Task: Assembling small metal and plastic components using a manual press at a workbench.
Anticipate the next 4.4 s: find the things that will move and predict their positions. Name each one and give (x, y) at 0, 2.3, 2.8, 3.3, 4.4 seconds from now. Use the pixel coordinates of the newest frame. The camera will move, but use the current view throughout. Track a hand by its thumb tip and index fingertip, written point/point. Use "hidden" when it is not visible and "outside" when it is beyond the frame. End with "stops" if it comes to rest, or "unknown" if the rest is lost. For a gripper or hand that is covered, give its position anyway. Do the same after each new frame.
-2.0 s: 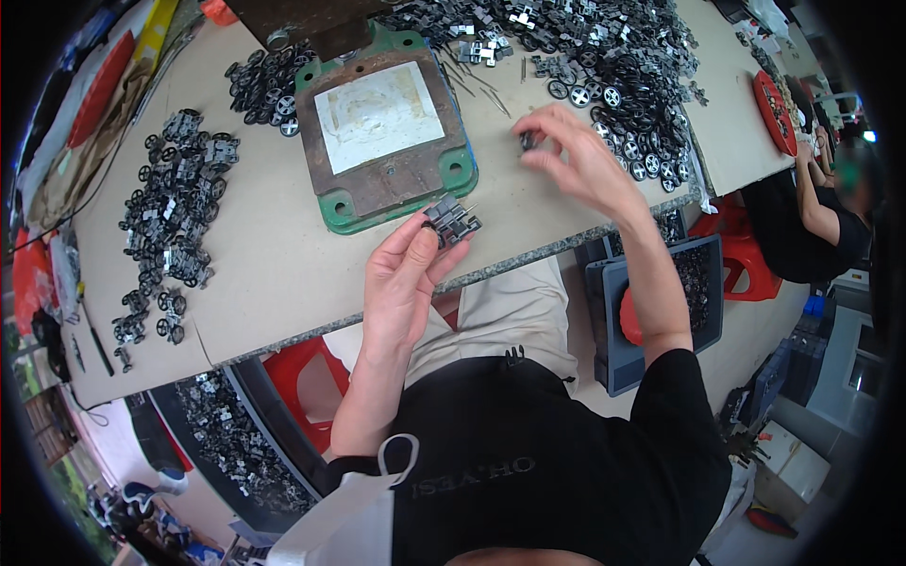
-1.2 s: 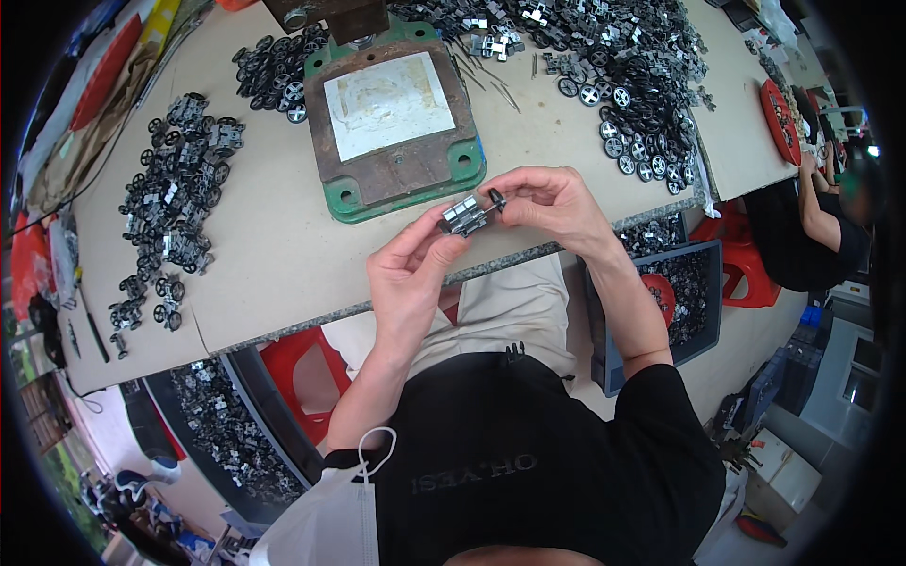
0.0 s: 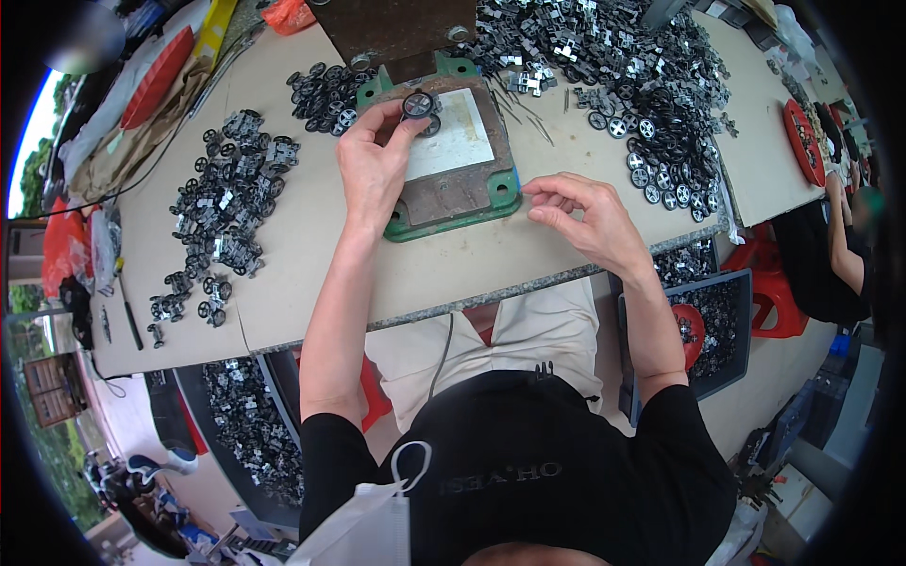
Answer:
grey toy gearbox with axle and wheel: (422, 116) (444, 109) (429, 115) hidden hidden
black spoked toy wheel: (418, 105) (444, 95) (428, 104) hidden hidden
left hand: (420, 118)/(416, 107) (428, 120)/(416, 105) (424, 119)/(412, 104) (306, 149)/(285, 129) (450, 245)/(471, 225)

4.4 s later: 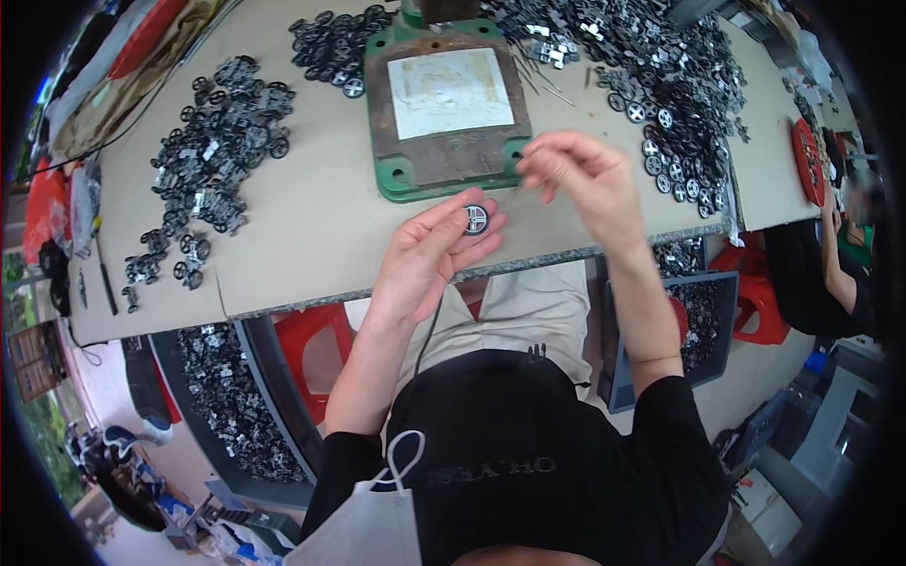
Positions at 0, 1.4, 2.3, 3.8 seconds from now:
black spoked toy wheel: (474, 219) (494, 228) (510, 213) (504, 221)
left hand: (459, 211)/(483, 193) (484, 227)/(498, 201) (507, 217)/(510, 187) (501, 226)/(509, 201)
right hand: (543, 152)/(528, 144) (603, 93)/(604, 79) (583, 176)/(570, 177) (581, 203)/(565, 178)

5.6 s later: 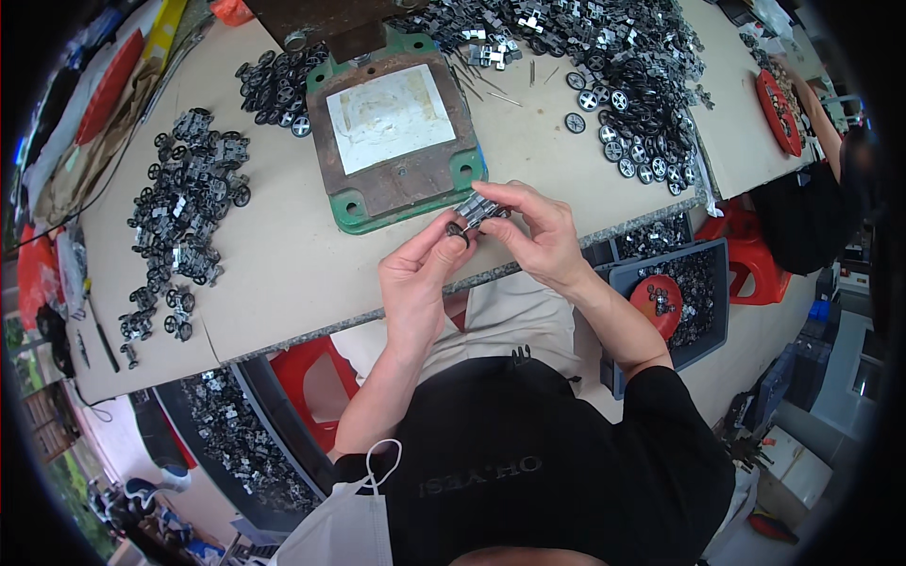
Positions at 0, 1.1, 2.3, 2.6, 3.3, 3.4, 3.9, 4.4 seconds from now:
thin metal axle rod: (469, 226) (470, 216) (487, 213) stops
grey toy gearbox: (481, 211) (464, 218) (471, 222) stops
black spoked toy wheel: (575, 123) (553, 145) (513, 196) (503, 204) stops
left hand: (454, 239)/(451, 211) (433, 225)/(447, 209) (446, 232)/(459, 208) (451, 232)/(461, 210) (449, 231)/(459, 208) (453, 234)/(458, 208) stops
right hand: (486, 225)/(478, 184) (568, 154)/(561, 142) (520, 213)/(500, 181) (514, 216)/(488, 184) (513, 217)/(489, 189) (509, 214)/(490, 196) (508, 203)/(488, 195) (506, 206)/(492, 197)

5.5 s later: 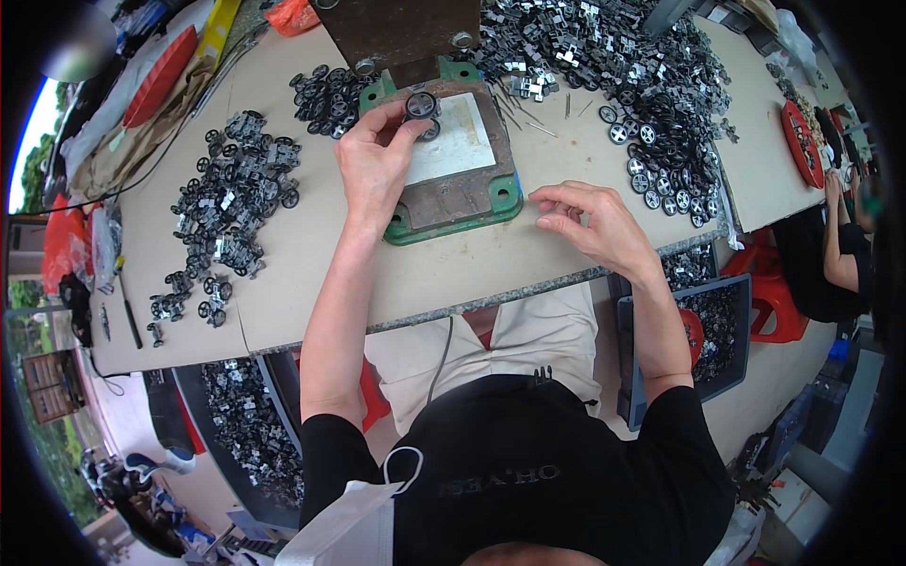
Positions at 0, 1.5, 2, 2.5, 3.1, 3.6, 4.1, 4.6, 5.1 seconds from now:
black spoked toy wheel: hidden hidden hidden hidden hidden hidden hidden (416, 224) (464, 242)
thin metal axle rod: hidden hidden hidden hidden (527, 131) (511, 151) (486, 184) (468, 218) (484, 218)
left hand: (421, 125)/(414, 107) (409, 133)/(392, 118) (436, 128)/(419, 112) (253, 171)/(222, 157) (339, 123)/(335, 110) (327, 150)/(321, 138) (338, 177)/(338, 162) (402, 223)/(405, 195) (445, 241)/(457, 216)

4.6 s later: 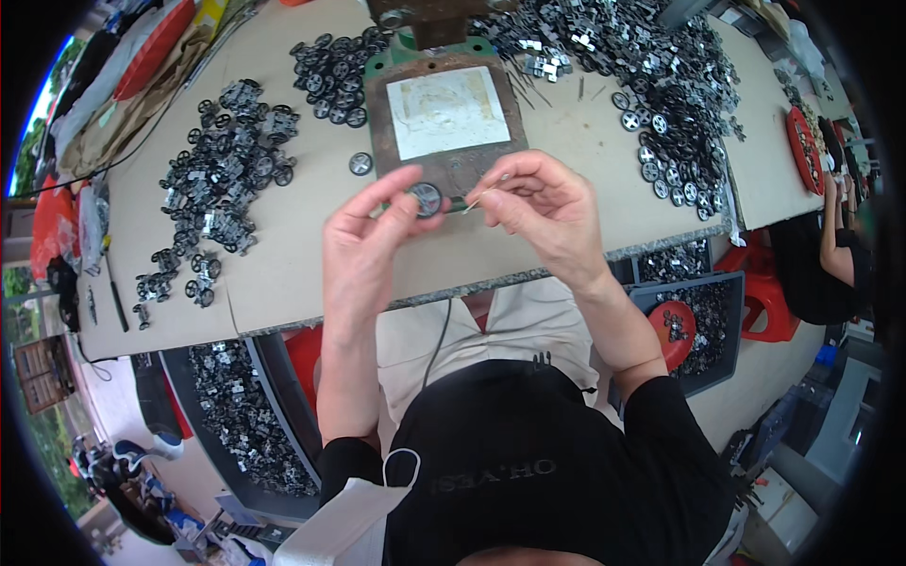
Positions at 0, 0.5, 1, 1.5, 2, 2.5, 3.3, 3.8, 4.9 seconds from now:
black spoked toy wheel: (423, 200) (474, 220) (485, 216) (485, 234) stops
thin metal axle rod: (483, 194) (498, 196) (506, 210) (510, 222) (513, 229) (514, 231) (515, 225) (522, 222) (515, 228)
grey toy gearbox: hidden hidden hidden hidden hidden hidden (570, 143) (579, 177) (549, 200)
left hand: (409, 197)/(412, 169) (454, 218)/(466, 193) (470, 222)/(476, 189) (470, 232)/(482, 211) (473, 238)/(487, 216) (472, 238)/(487, 218) (474, 236)/(485, 209) (484, 239)/(490, 211) (493, 248)/(484, 221)
right hand: (492, 196)/(487, 179) (505, 199)/(501, 181) (506, 216)/(510, 202) (607, 129)/(602, 114) (576, 78)/(586, 71) (563, 59)/(568, 43) (573, 165)/(570, 129) (581, 197)/(579, 157) (545, 221)/(544, 180)

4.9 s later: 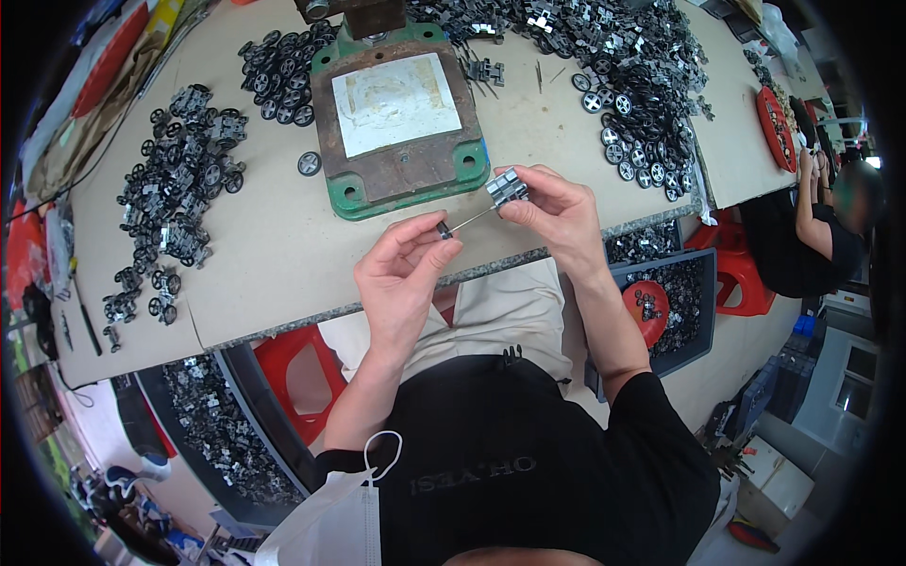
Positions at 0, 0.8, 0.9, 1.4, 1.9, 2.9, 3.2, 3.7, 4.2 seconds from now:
thin metal axle rod: (471, 219) (464, 224) (462, 221) (500, 218) (474, 204) (486, 209) (485, 209) (484, 212) hidden
grey toy gearbox: (507, 188) (483, 208) (480, 207) (475, 218) (458, 212) (464, 214) (465, 217) (465, 219) (465, 242)
black spoked toy wheel: hidden hidden hidden hidden hidden (499, 201) (493, 201) (495, 205) (488, 232)
left hand: (450, 242)/(439, 215) (458, 242)/(447, 210) (455, 238)/(441, 205) (458, 242)/(443, 209) (425, 223)/(443, 202) (442, 228)/(449, 201) (456, 237)/(448, 203) (453, 240)/(446, 207) (456, 247)/(450, 216)
right hand: (504, 210)/(501, 168) (482, 232)/(471, 201) (480, 228)/(470, 199) (476, 232)/(467, 216) (531, 161)/(528, 128) (511, 216)/(480, 184) (498, 213)/(482, 202) (492, 205)/(481, 209) (492, 241)/(483, 224)

